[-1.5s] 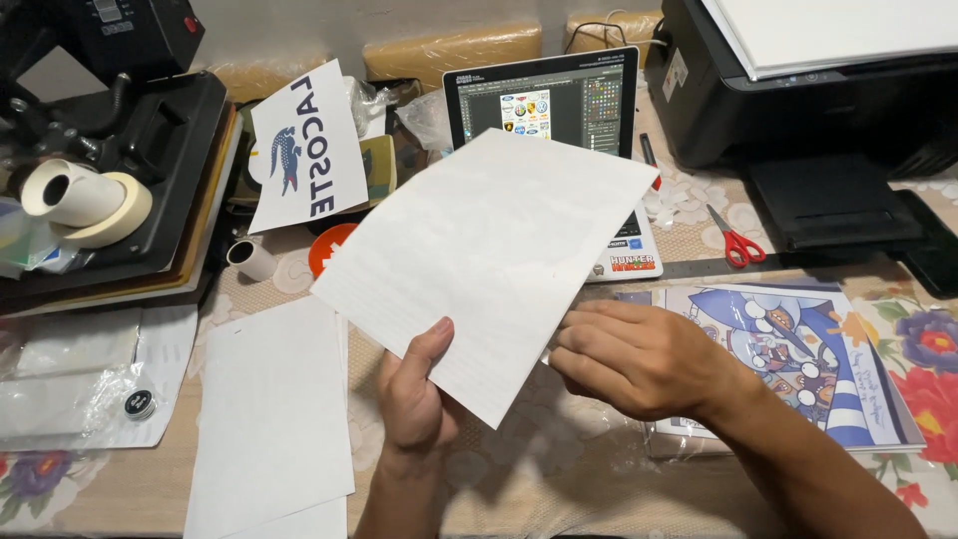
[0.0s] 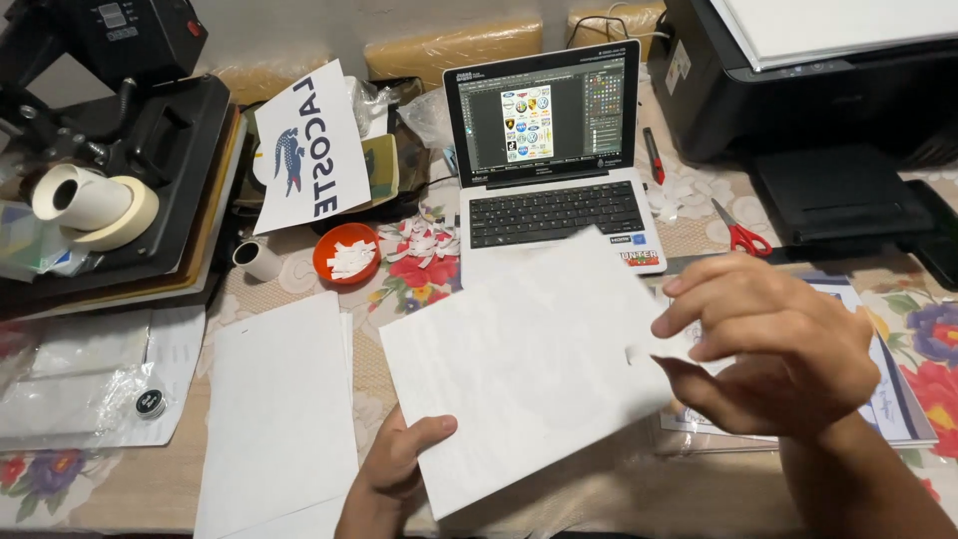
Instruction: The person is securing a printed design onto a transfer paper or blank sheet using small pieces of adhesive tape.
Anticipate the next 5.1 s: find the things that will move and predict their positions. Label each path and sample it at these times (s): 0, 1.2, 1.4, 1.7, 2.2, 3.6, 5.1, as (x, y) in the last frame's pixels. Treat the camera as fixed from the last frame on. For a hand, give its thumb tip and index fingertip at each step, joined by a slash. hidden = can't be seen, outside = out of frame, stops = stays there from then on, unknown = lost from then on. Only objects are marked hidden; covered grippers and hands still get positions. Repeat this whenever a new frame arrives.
white paper sheet: (531, 371) (511, 362) stops
small white tape piece: (639, 353) (552, 355) (552, 353) (552, 332) (536, 254) (549, 286) (564, 270)
left hand: (451, 422)/(462, 383) (412, 241)/(411, 247) (406, 245)/(405, 242) (404, 227)/(406, 225) (516, 274)/(511, 267) (527, 295)/(503, 270) (547, 307)/(531, 269)
right hand: (653, 365)/(697, 350) (559, 357)/(576, 360) (558, 353)/(577, 358) (557, 332)/(581, 333) (536, 278)/(577, 248) (544, 297)/(588, 255) (549, 290)/(588, 227)

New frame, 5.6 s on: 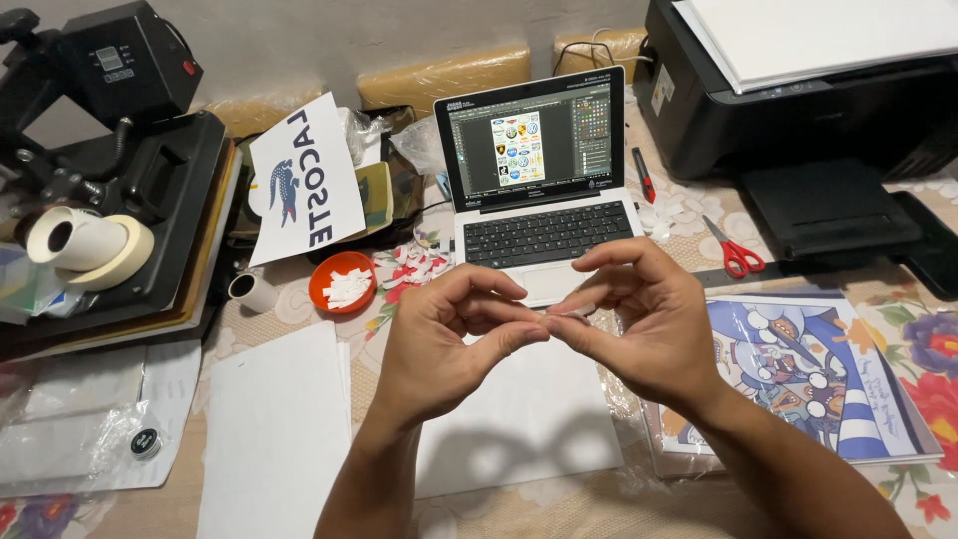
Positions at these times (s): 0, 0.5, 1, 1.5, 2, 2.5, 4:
small white tape piece: (560, 313) (537, 311) (550, 313) (543, 316) (539, 316) (555, 319) (546, 319)
left hand: (542, 332)/(527, 294) (531, 321)/(522, 281) (515, 316)/(505, 280) (525, 323)/(512, 284) (553, 348)/(539, 334) (540, 326)/(541, 362) (518, 333)/(517, 364)
right hand: (545, 322)/(571, 265) (554, 319)/(564, 273) (549, 342)/(549, 263) (558, 311)/(566, 257) (562, 304)/(576, 245) (573, 306)/(565, 253) (578, 292)/(568, 250)

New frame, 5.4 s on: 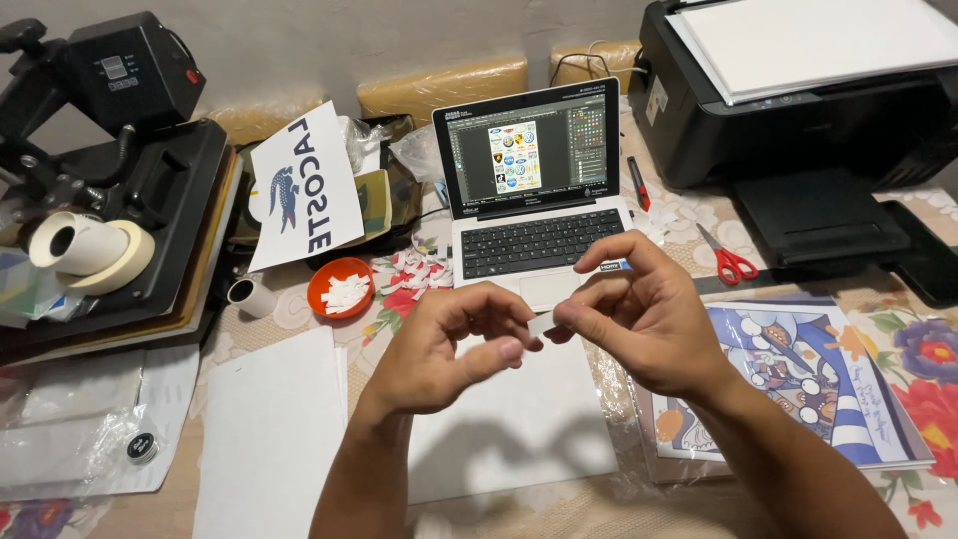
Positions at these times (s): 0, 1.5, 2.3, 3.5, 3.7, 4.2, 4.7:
white paper sheet: (506, 419) (506, 419) (506, 419) (503, 409) (503, 389) (482, 346) (472, 336)
small white tape piece: (542, 322) (335, 286) hidden hidden hidden hidden hidden
left hand: (527, 351)/(532, 329) (327, 292)/(323, 283) outside/(490, 532) (401, 453)/(372, 422) (389, 444)/(380, 412) (433, 423)/(441, 378) (444, 412)/(448, 364)
right hand: (564, 316)/(574, 273) (552, 336)/(551, 320) (529, 383)/(526, 317) (583, 378)/(573, 350) (591, 349)/(574, 317) (584, 287)/(597, 236) (544, 419)/(541, 412)

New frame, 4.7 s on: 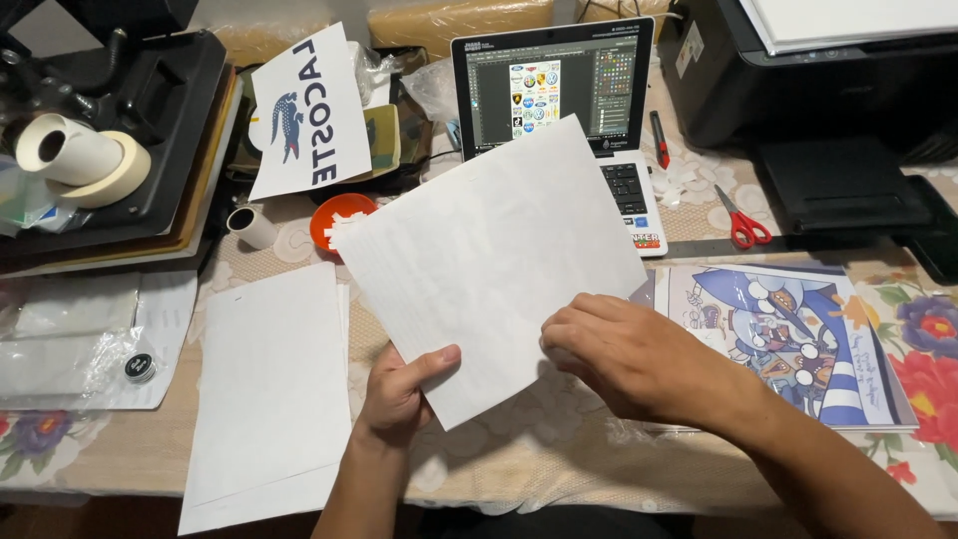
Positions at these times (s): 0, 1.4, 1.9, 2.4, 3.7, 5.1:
white paper sheet: (491, 269) (510, 266) (503, 264) (486, 270) (488, 282) (504, 356)
left hand: (451, 349)/(456, 304) (451, 341)/(451, 304) (451, 349)/(442, 309) (444, 354)/(420, 310) (413, 365)/(404, 316) (407, 254)/(414, 243)
right hand: (555, 358)/(553, 352) (566, 347)/(569, 344) (579, 365)/(590, 356) (574, 357)/(585, 356) (597, 367)/(609, 353) (576, 330)/(593, 321)

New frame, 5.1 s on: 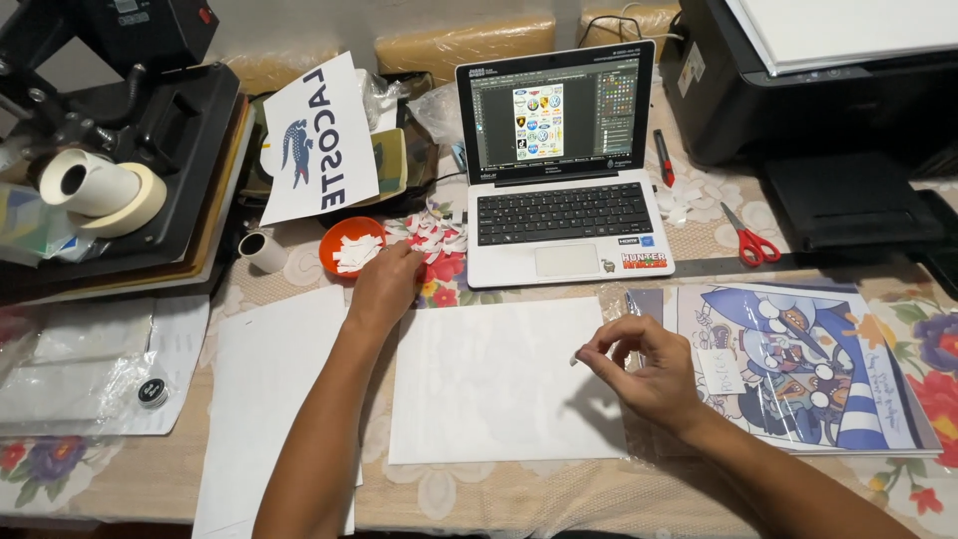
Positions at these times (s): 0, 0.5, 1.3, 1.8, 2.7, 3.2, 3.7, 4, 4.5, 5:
small white tape piece: (576, 358) (570, 345) (540, 354) (549, 354) (552, 355) (561, 356) (564, 361) (553, 353) (553, 373) (558, 352)
left hand: (414, 273)/(420, 263) (446, 277)/(448, 273) (525, 368)/(530, 369) (530, 374)/(535, 375) (536, 372)/(539, 368) (538, 377)/(549, 374) (544, 382)/(550, 383) (533, 375)/(541, 376) (530, 371)/(538, 376) (539, 375)/(545, 372)
right hand: (583, 351)/(600, 342) (575, 341)/(580, 330) (544, 362)/(564, 348) (540, 373)/(563, 354) (546, 364)/(572, 353) (549, 367)/(580, 353) (548, 372)/(583, 354) (542, 372)/(577, 336) (542, 383)/(554, 329) (559, 354)/(583, 329)

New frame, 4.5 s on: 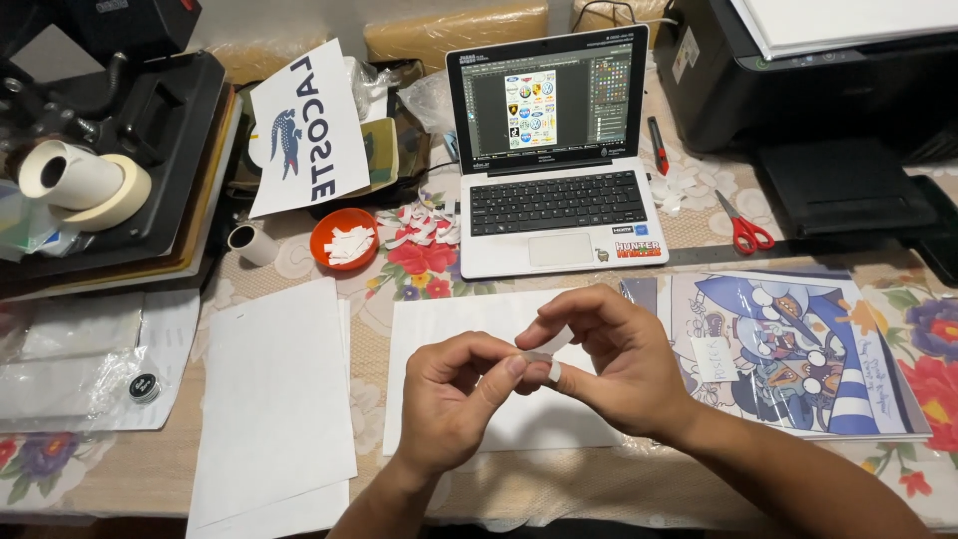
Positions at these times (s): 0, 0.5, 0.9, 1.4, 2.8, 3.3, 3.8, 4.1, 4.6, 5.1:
small white tape piece: (545, 362) (550, 341) (543, 351) (542, 350) (539, 364) (534, 353) (352, 225) (341, 238) hidden hidden
left hand: (522, 361)/(530, 366) (531, 365)/(537, 362) (526, 367)/(531, 368) (541, 360)/(545, 364) (545, 369)/(538, 378) (511, 359)/(515, 362) (337, 236)/(334, 233) (332, 244)/(331, 236) (415, 348)/(409, 349) (493, 515)/(462, 503)
right hand: (533, 373)/(545, 318) (550, 344)/(575, 318) (564, 335)/(590, 309) (558, 342)/(574, 316) (550, 355)/(559, 315) (554, 332)/(557, 304) (568, 340)/(564, 322) (573, 336)/(576, 298) (564, 346)/(570, 283) (562, 346)/(572, 299)

